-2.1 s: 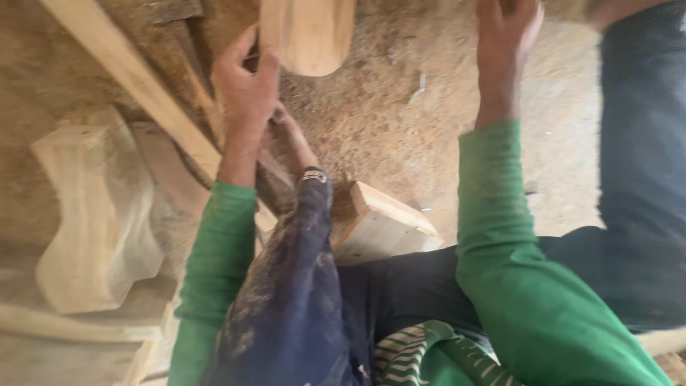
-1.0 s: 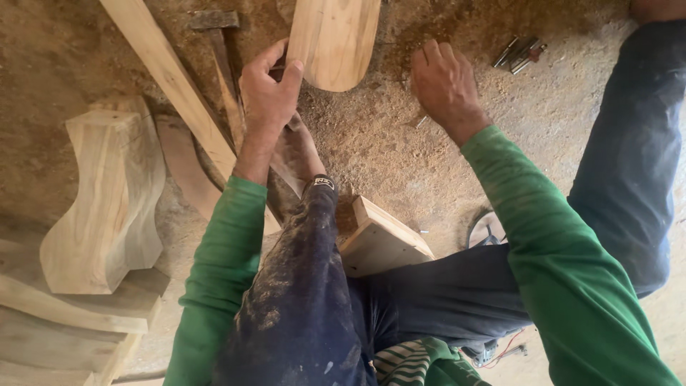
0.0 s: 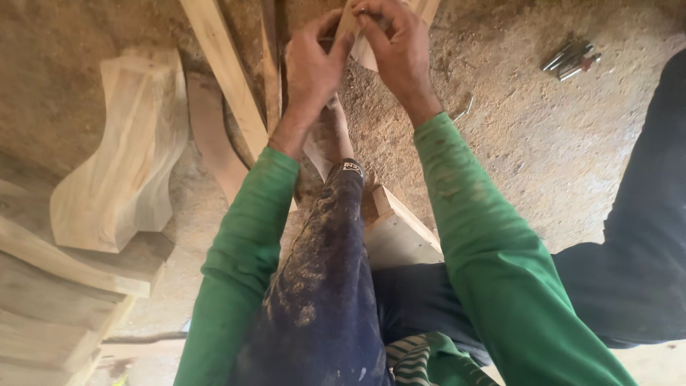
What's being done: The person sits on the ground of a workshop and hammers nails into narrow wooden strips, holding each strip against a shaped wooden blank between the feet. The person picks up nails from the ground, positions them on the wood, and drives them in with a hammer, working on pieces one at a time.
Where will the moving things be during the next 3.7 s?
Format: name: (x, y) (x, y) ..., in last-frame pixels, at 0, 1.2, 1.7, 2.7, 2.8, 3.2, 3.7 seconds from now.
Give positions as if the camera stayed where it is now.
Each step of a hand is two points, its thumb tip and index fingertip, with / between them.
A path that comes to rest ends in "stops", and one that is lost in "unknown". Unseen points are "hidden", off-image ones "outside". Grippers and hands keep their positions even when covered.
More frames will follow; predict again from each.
wooden-handled hammer: (271, 62) (271, 62) (271, 62) (271, 89) (278, 81) (311, 98) (306, 100)
small metal nail: (355, 12) (349, 34) (348, 34) (343, 36) (343, 37) (346, 38) hidden
left hand: (358, 24)/(347, 0) (358, 41)/outside (357, 42)/outside (285, 87)/(267, 60) (284, 109)/(260, 75) (307, 129)/(291, 90) (305, 132)/(287, 96)
right hand: (361, 14)/(355, 7) (349, 28)/(345, 26) (347, 30)/(345, 27) (346, 39)/(349, 36) stops

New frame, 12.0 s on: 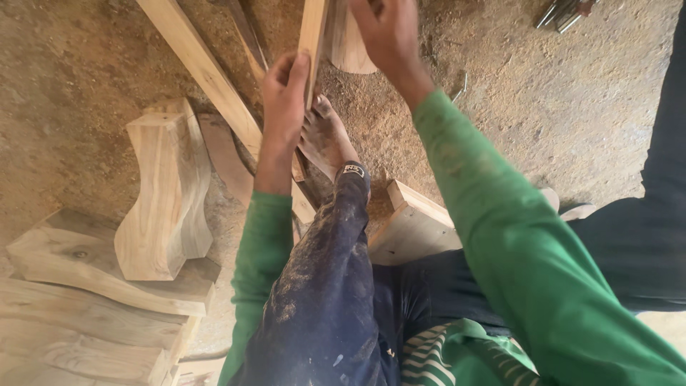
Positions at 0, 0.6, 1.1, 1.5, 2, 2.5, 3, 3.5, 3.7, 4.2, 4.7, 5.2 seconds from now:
wooden-handled hammer: (253, 49) (253, 49) (253, 49) (253, 49) (191, 72) (425, 246) (424, 173) (418, 175) (407, 231) (404, 205) (412, 206) (410, 211)
short narrow wooden strip: (314, 27) (402, 102) (375, 173) (414, 129) (488, 162) (536, 168) (506, 125) (492, 139) (494, 146) (482, 145) (481, 143) (473, 147)
left hand: (307, 49)/(317, 57) (353, 128)/(374, 144) (358, 167)/(357, 162) (246, 97)/(250, 95) (218, 87)/(202, 89) (421, 262)/(424, 243) (421, 199)/(416, 181) (412, 202)/(404, 189) (433, 240)/(429, 222) (420, 228)/(411, 214) (427, 242)/(415, 224) (429, 235)/(417, 215)
right hand: outside/(356, 3) (428, 120)/(433, 100) (375, 184)/(377, 164) (426, 130)/(395, 130) (500, 168)/(467, 140) (531, 188)/(507, 167) (481, 159)/(479, 135) (473, 167)/(472, 147) (474, 164)/(470, 148) (463, 161)/(459, 147) (460, 164)/(461, 150) (455, 166)/(453, 149)

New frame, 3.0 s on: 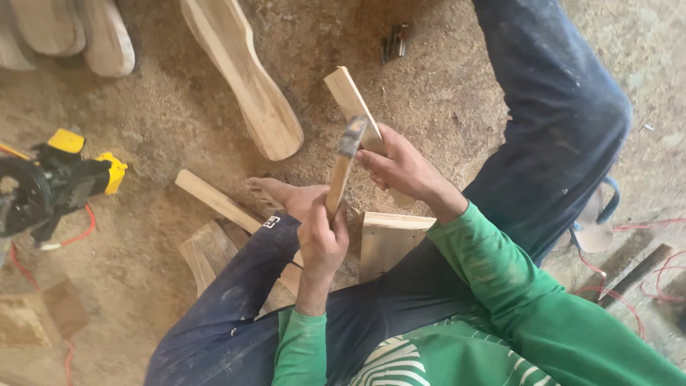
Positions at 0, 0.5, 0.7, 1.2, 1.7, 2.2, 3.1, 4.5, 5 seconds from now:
wooden-handled hammer: (338, 186) (334, 189) (299, 227) (305, 212) (306, 210) (303, 214) (320, 197) (349, 212) (349, 212)
short narrow wooden strip: (364, 123) (364, 137) (369, 141) (363, 145) (363, 144) (362, 149) (362, 126) (344, 154) (352, 172)
left hand: (343, 205)/(332, 194) (337, 210)/(329, 204) (323, 226)/(315, 214) (322, 223)/(318, 217) (326, 230)/(319, 222) (322, 223)/(316, 215) (330, 201)/(319, 198) (334, 163)/(326, 156) (331, 159)/(288, 141)
right hand: (360, 154)/(357, 140) (362, 163)/(359, 150) (358, 160)/(358, 152) (353, 163)/(353, 155) (356, 166)/(355, 157) (354, 169)/(353, 159) (366, 146)/(374, 129) (354, 172)/(349, 156) (345, 168)/(345, 178)

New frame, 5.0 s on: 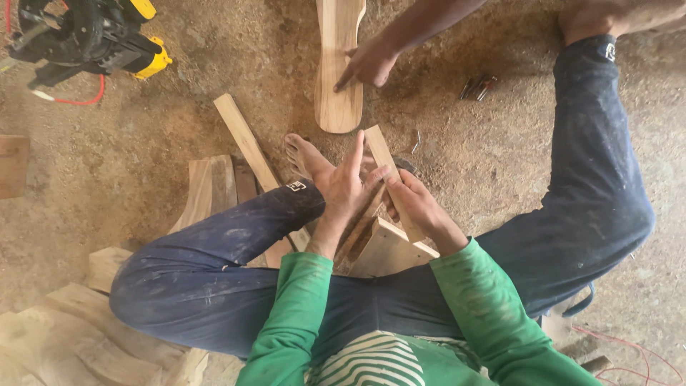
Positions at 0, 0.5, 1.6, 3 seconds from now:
short narrow wooden strip: (393, 182) (393, 195) (392, 191) (398, 195)
left hand: (383, 162)/(352, 127) (391, 187)/(364, 135) (384, 175)/(364, 136) (391, 169)/(377, 141)
right hand: (389, 176)/(382, 185) (385, 191)/(375, 187) (407, 161)/(374, 181) (391, 172)/(378, 186)

